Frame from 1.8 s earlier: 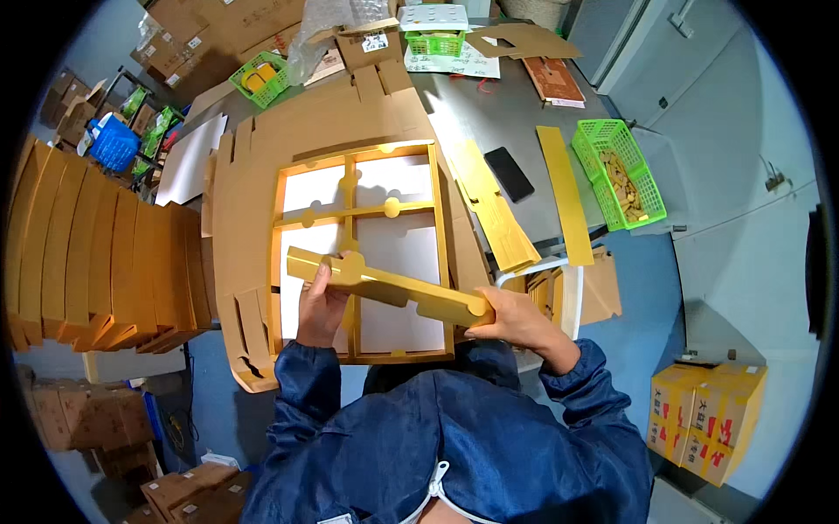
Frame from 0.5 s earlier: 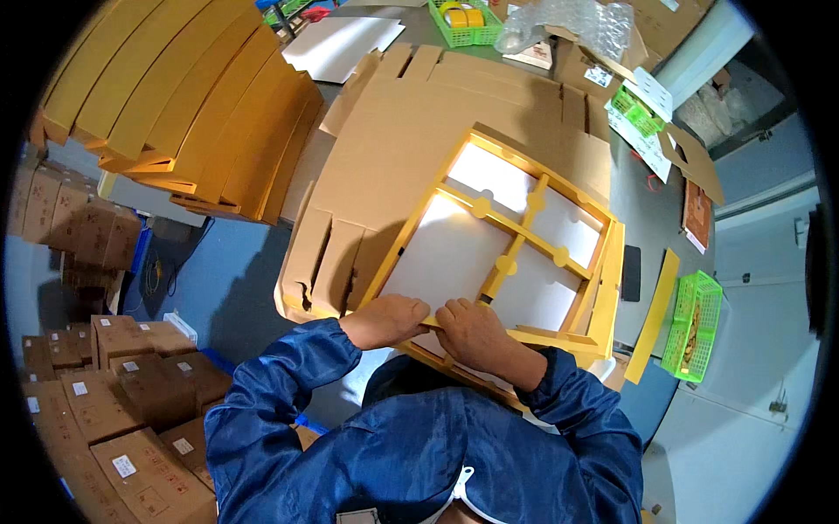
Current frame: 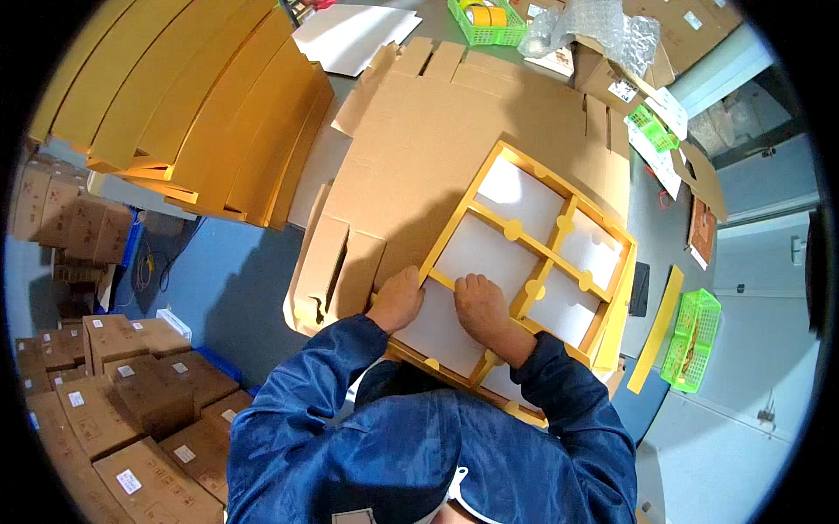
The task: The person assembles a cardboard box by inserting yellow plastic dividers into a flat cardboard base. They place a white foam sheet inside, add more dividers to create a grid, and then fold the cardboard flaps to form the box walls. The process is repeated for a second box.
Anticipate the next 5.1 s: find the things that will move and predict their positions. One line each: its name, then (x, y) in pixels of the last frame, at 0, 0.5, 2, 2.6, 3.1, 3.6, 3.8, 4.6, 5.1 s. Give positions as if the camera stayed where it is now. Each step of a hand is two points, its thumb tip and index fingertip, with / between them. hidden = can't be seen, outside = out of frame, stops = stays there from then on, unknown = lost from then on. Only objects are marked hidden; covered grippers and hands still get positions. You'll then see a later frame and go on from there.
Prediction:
yellow divider strip: (505, 318) (504, 321) (501, 311) (500, 311) (505, 314) (499, 311) (511, 305) (541, 310) (542, 319)
yellow box tray with white lining: (524, 282) (524, 284) (513, 279) (508, 278) (512, 278) (501, 274) (506, 262) (502, 300) (501, 304)
left hand: (421, 290)/(414, 281) (455, 299)/(460, 274) (499, 325)/(496, 313) (496, 323)/(493, 312) (510, 334)/(502, 316) (551, 341)/(551, 339) (572, 324)/(572, 320) (525, 313)/(532, 301) (531, 313)/(534, 309)
right hand: (459, 296)/(463, 294) (496, 315)/(519, 289) (513, 329)/(518, 329) (509, 319)/(515, 317) (536, 326)/(543, 308) (545, 373)/(554, 371) (567, 347)/(571, 347) (534, 318)/(545, 317) (537, 322)/(542, 326)

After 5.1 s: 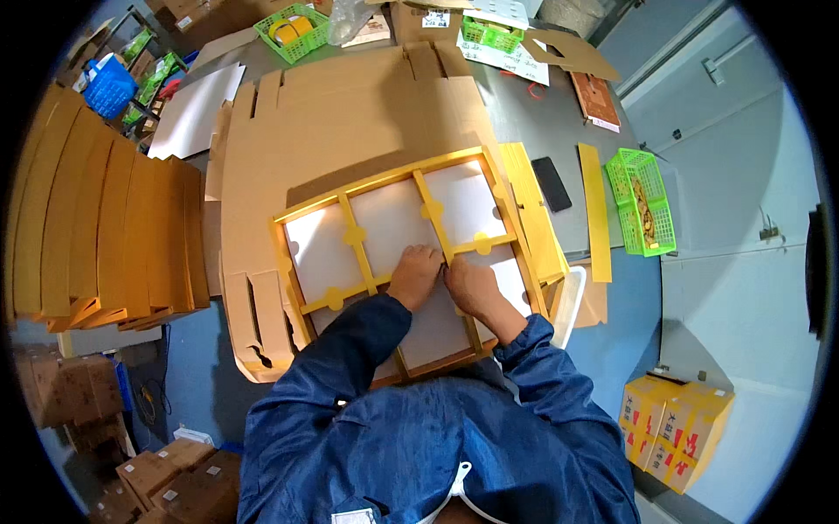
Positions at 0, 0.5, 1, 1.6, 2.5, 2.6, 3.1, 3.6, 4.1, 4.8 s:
left hand: (435, 263)/(435, 257) (432, 268)/(436, 259) (435, 273)/(437, 265) (442, 267)/(444, 261) (407, 177)/(396, 177) (407, 178)/(397, 177) (438, 274)/(438, 264) (438, 276)/(441, 269) (420, 183)/(417, 166) (418, 185)/(415, 173)
right hand: (445, 267)/(456, 268) (451, 268)/(457, 265) (462, 271)/(458, 255) (453, 274)/(468, 275) (438, 208)/(450, 209) (437, 210)/(451, 211) (454, 285)/(470, 286) (455, 283)/(467, 284) (437, 204)/(452, 205) (475, 212)/(473, 207)

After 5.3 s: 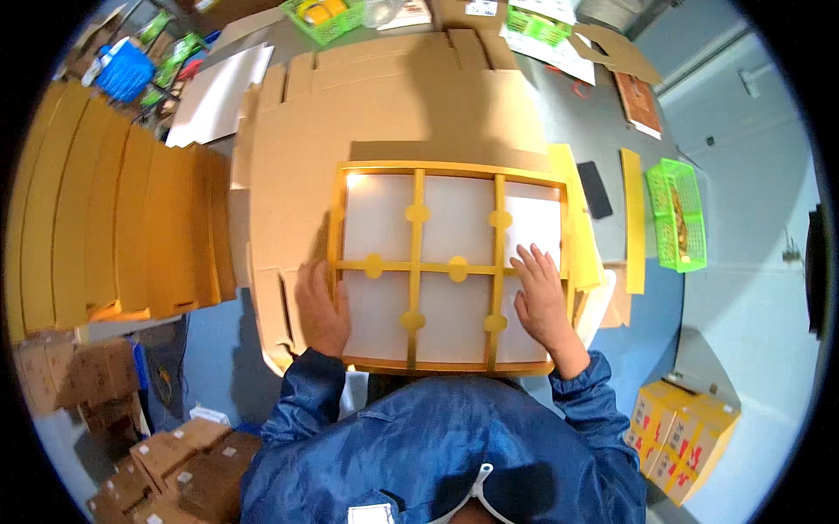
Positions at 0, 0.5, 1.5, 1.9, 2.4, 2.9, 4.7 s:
yellow box tray with white lining: (452, 267) (451, 263) (446, 253) (475, 271) (208, 455) hidden hidden
left hand: (349, 285)/(333, 266) (345, 317)/(335, 305) (337, 311)/(329, 299) (371, 326)/(357, 302) (220, 504)/(164, 440) unknown
right hand: (523, 289)/(514, 263) (536, 286)/(552, 251) (533, 335)/(543, 309) (546, 327)/(548, 294) (606, 421)/(684, 361) unknown

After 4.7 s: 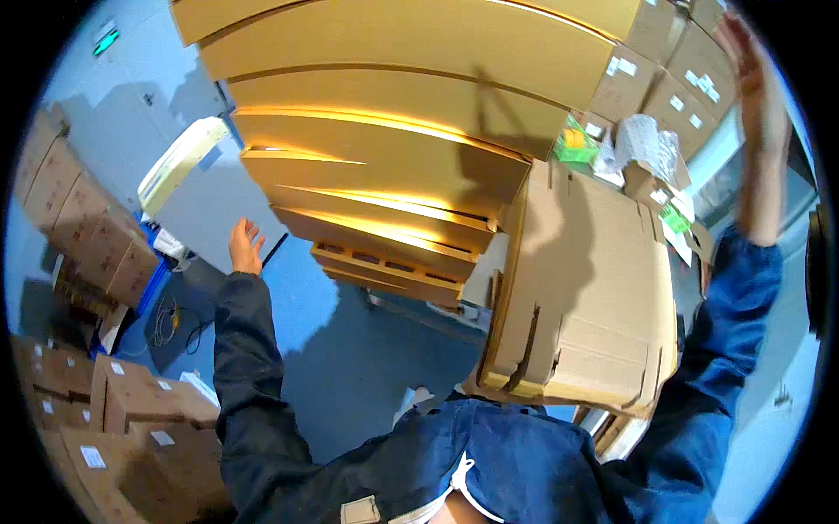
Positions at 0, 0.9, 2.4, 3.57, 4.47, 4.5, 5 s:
flat die-cut cardboard sheet: (590, 282) (590, 282) (577, 299) (581, 296) (555, 289) (575, 286) (603, 284)
left hand: (237, 220)/(242, 219) (271, 216)/(283, 217) (476, 302)/(471, 292) (485, 291)/(460, 268) (555, 292)/(553, 270) (574, 295)/(573, 277) (653, 319)/(651, 308)
right hand: (721, 70)/(698, 43) (477, 255)/(464, 262) (640, 381)/(644, 381) (651, 328)/(652, 329) (657, 327)/(655, 324) (657, 327)/(655, 325) (660, 321)/(656, 314)

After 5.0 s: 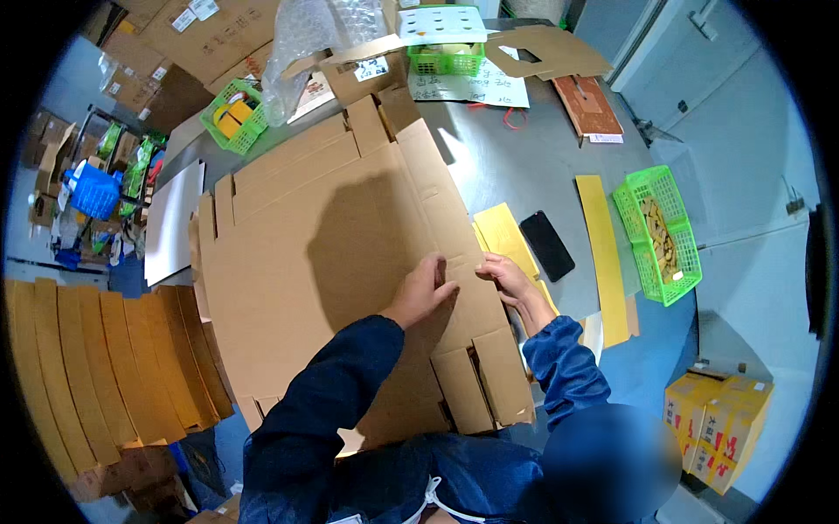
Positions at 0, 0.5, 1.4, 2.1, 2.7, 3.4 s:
flat die-cut cardboard sheet: (354, 275) (354, 264) (348, 252) (344, 262) (351, 256) (332, 267)
left hand: (453, 282)/(441, 265) (464, 275)/(453, 265) (444, 270)/(443, 265) (420, 213)/(419, 201) (430, 208)/(426, 204) (345, 223)/(345, 219)
right hand: (476, 268)/(465, 258) (472, 273)/(471, 270) (470, 251)/(462, 233) (440, 198)/(434, 191) (446, 205)/(438, 194) (454, 175)/(461, 177)

